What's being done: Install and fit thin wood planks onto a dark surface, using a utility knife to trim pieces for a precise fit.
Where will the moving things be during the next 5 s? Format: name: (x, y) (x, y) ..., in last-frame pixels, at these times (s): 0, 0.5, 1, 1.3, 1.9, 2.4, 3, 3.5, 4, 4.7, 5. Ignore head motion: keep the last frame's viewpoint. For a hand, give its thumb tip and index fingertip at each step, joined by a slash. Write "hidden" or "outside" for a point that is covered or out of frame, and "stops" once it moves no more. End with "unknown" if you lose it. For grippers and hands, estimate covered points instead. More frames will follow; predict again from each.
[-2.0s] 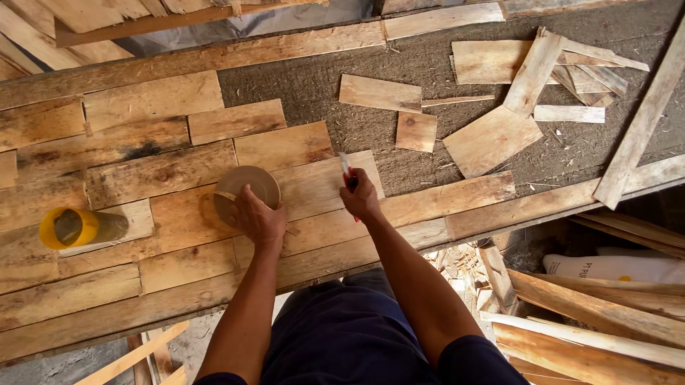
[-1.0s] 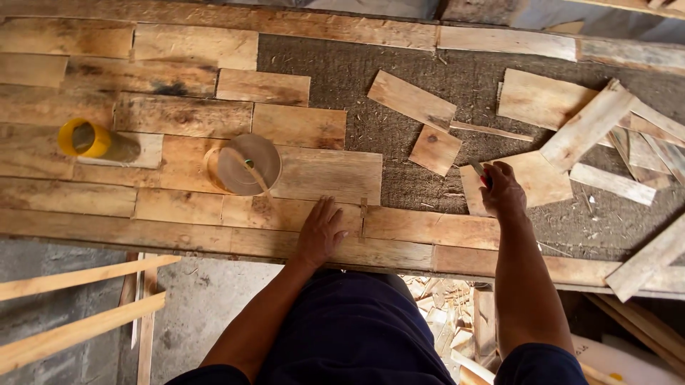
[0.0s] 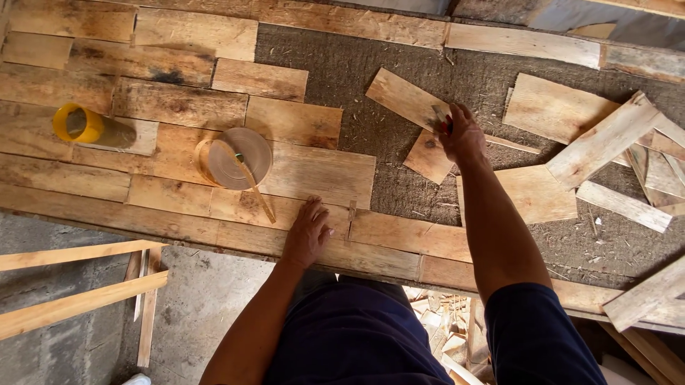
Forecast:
red utility knife: (446, 123) (465, 114) (536, 168) (562, 194) (509, 123) (509, 118) (494, 139) (372, 198) (416, 191) (453, 178) (453, 211)
narrow wood plank with a dark-stained end: (408, 99) (426, 91) (545, 112) (599, 180) (585, 195) stops
wide wood plank with a small central knot: (559, 111) (559, 111) (559, 111) (559, 111) (559, 111) (559, 108) (531, 117) (392, 150) (342, 116) (338, 138) (331, 134)
long pale wood slat with a chipped end: (603, 141) (603, 141) (603, 141) (603, 141) (603, 141) (603, 141) (614, 133) (564, 132) stops
left hand: (332, 231)/(328, 212) (331, 230)/(328, 211) (331, 228)/(327, 211) (330, 227)/(324, 212) (329, 231)/(324, 217) (328, 232)/(323, 216) (327, 234)/(322, 216) (333, 174)/(339, 177) (302, 153)/(299, 145) (285, 159)/(280, 148) (275, 161)/(269, 150)
right hand: (435, 133)/(451, 105) (459, 108)/(465, 116) (525, 163)/(541, 157) (557, 182)/(573, 189) (509, 121)/(514, 121) (511, 117)/(518, 122) (497, 137)/(495, 137) (366, 192)/(364, 183) (408, 196)/(414, 192) (443, 179)/(454, 181) (438, 213)/(453, 206)

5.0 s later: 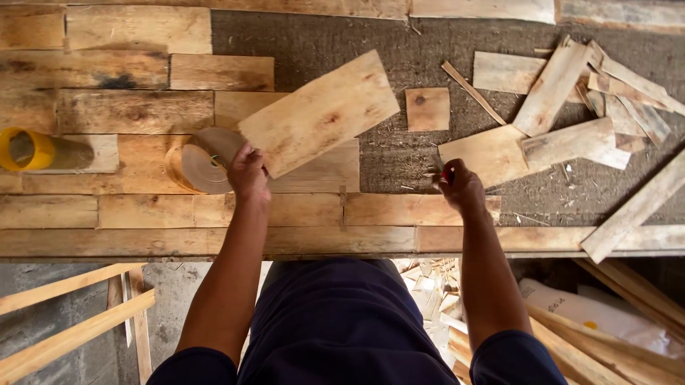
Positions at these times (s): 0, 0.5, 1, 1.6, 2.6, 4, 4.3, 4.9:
red utility knife: (447, 174) (433, 140) (455, 141) (460, 180) (456, 218) (480, 196) (484, 190) (507, 177)
wide wood plank with a small central knot: (319, 113) (316, 121) (336, 127) (388, 151) (375, 185) (423, 170) stops
small square wood piece with a dark knot: (427, 109) (428, 107) (455, 97) stops
short wide pale wood piece: (489, 156) (489, 156) (489, 156) (489, 156) (489, 156) (489, 156) (489, 156) (514, 142)
left hand: (260, 150)/(251, 140) (255, 164)/(245, 154) (272, 161)/(261, 151) (312, 158)/(307, 143) (310, 177)/(311, 159) (342, 187)/(357, 175) (351, 189)/(354, 176) (355, 196)/(354, 181)
right hand: (433, 179)/(447, 170) (428, 146)/(429, 130) (442, 129)/(443, 121) (447, 166)/(451, 160) (440, 208)/(449, 203) (468, 188)/(489, 179) (470, 189)/(481, 186) (501, 168)/(508, 169)

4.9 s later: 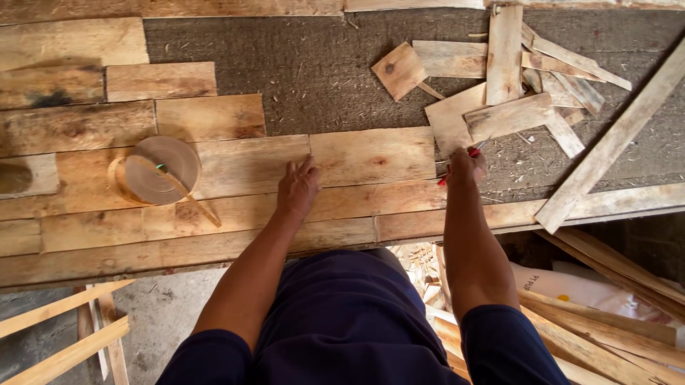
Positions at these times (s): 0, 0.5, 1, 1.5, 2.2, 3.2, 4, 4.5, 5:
red utility knife: (467, 157) (465, 124) (446, 148) (449, 149) (496, 130) (464, 129) (446, 137) (447, 142) (447, 143)
wide wood plank with a small central knot: (372, 157) (376, 156) (377, 154) (378, 154) (399, 145) (384, 152) (376, 152) stops
short wide pale wood piece: (461, 119) (462, 89) stops
left hand: (317, 190)/(314, 175) (316, 187)/(315, 175) (306, 178)/(315, 170) (308, 179)/(314, 173) (305, 181)/(309, 163) (302, 180)/(309, 168) (305, 180)/(311, 165) (300, 184)/(312, 165) (305, 176)/(313, 167)
right hand: (459, 149)/(466, 149) (453, 120)/(459, 113) (432, 156)/(437, 154) (434, 152)/(437, 153) (487, 114)/(487, 118) (447, 128)/(448, 128) (436, 143)/(437, 135) (431, 146)/(434, 141) (431, 148)/(434, 142)

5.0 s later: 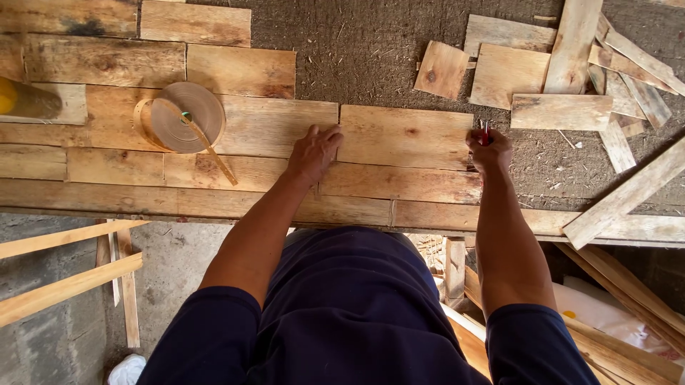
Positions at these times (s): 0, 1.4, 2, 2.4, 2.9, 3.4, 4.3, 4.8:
red utility knife: (485, 138) (493, 135) (550, 138) (554, 133) (555, 154) (374, 174) (329, 188) (329, 187)
narrow wood plank with a dark-stained end: (561, 112) (561, 112) (567, 113) (567, 111) (587, 109) (340, 139) (315, 136) (315, 135)
left hand: (326, 150)/(336, 141) (312, 156)/(341, 132) (329, 158)/(327, 128) (330, 160)/(327, 135) (332, 162)/(330, 146) (319, 128)/(316, 137) (317, 136)/(305, 131) (319, 137)/(303, 131)
right hand: (466, 140)/(470, 135) (474, 136)/(479, 131) (536, 117)/(550, 136) (534, 119)/(551, 136) (562, 135)/(568, 138) (359, 164)/(361, 163) (326, 193)/(336, 168) (323, 190)/(336, 166)

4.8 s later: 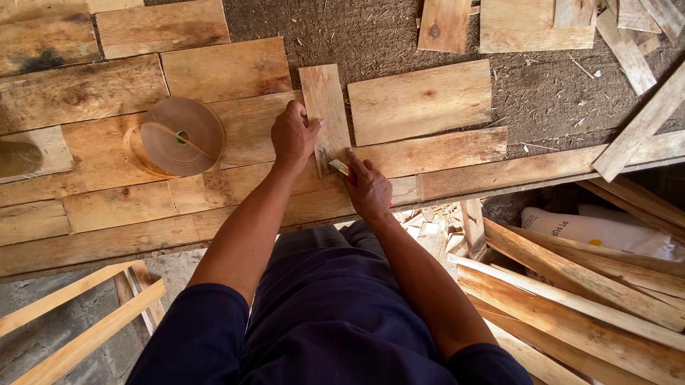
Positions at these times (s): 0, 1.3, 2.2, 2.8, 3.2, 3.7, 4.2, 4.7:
red utility knife: (347, 172) (347, 170) (367, 163) (352, 104) (349, 97) (348, 108) (347, 112) (349, 122)
left hand: (323, 120)/(305, 118) (325, 127)/(311, 103) (339, 140)/(316, 108) (350, 125)/(337, 87) (342, 142)/(337, 95) stops
right hand: (341, 176)/(350, 148) (343, 175)/(350, 146) (353, 166)/(363, 151) (356, 118)/(361, 96) (354, 105)/(349, 95) (355, 116)/(349, 100) (355, 120)/(348, 102) (355, 129)/(350, 113)

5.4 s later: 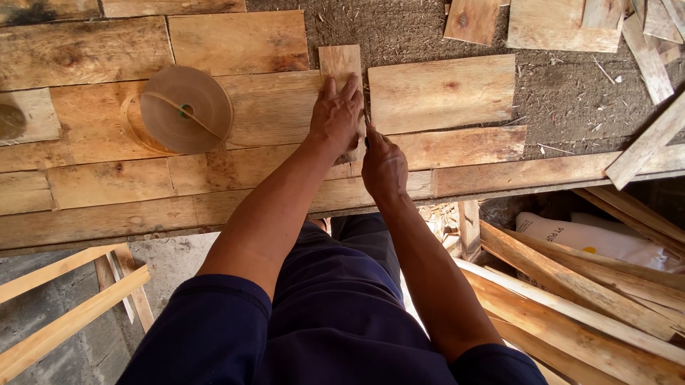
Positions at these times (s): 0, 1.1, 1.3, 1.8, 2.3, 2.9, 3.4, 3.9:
red utility knife: (367, 135) (374, 161) (384, 132) (369, 92) (369, 102) (369, 111) (371, 116) (380, 114)
left hand: (348, 130)/(359, 84) (359, 142)/(359, 86) (345, 129)/(360, 89) (356, 137)/(357, 91) (353, 136)/(356, 88) (357, 137)/(357, 85) stops
right hand: (372, 145)/(371, 124) (379, 168)/(375, 156) (386, 133)/(381, 124) (371, 89)/(368, 86) (372, 100)/(368, 98) (371, 111)/(369, 100) (378, 120)/(371, 105) (386, 116)/(380, 101)

